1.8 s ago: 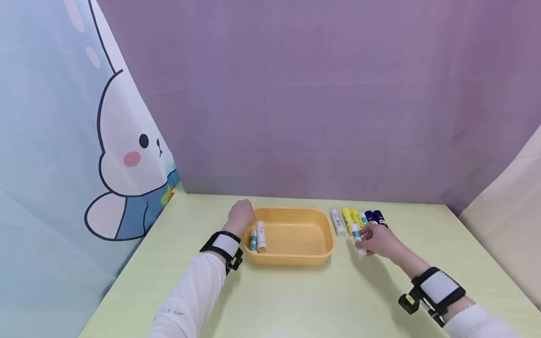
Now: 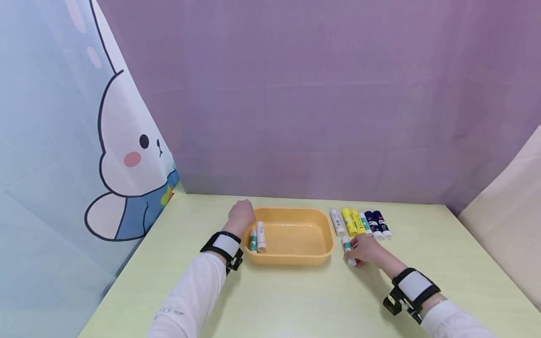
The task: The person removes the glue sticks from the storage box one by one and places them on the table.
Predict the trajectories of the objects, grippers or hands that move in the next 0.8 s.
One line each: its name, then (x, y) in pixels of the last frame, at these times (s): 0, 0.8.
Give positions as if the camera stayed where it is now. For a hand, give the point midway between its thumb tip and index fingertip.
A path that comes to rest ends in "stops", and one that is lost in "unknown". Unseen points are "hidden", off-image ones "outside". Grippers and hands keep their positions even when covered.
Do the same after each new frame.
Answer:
right hand: (347, 254) (347, 229)

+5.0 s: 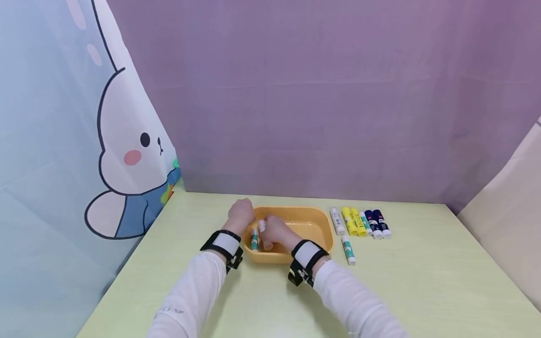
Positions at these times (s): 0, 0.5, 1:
white glue stick: (265, 235) (273, 222) (293, 204)
right hand: (260, 229) (267, 217) (286, 199)

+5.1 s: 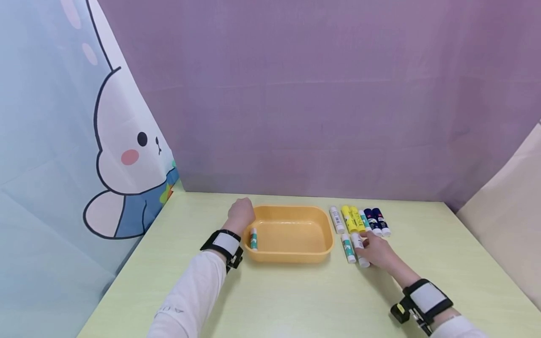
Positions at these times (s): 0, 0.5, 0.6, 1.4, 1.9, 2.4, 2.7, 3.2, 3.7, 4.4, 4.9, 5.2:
green and white glue stick: (254, 238) (254, 238) (254, 238) (254, 238) (254, 238) (254, 238) (254, 238) (254, 241) (254, 241) (256, 240) (268, 228) (288, 208)
right hand: (358, 243) (359, 234) (357, 228) (307, 191) (275, 202) (255, 224) (251, 232) (251, 237) (248, 239) (247, 239) (264, 228) (281, 207)

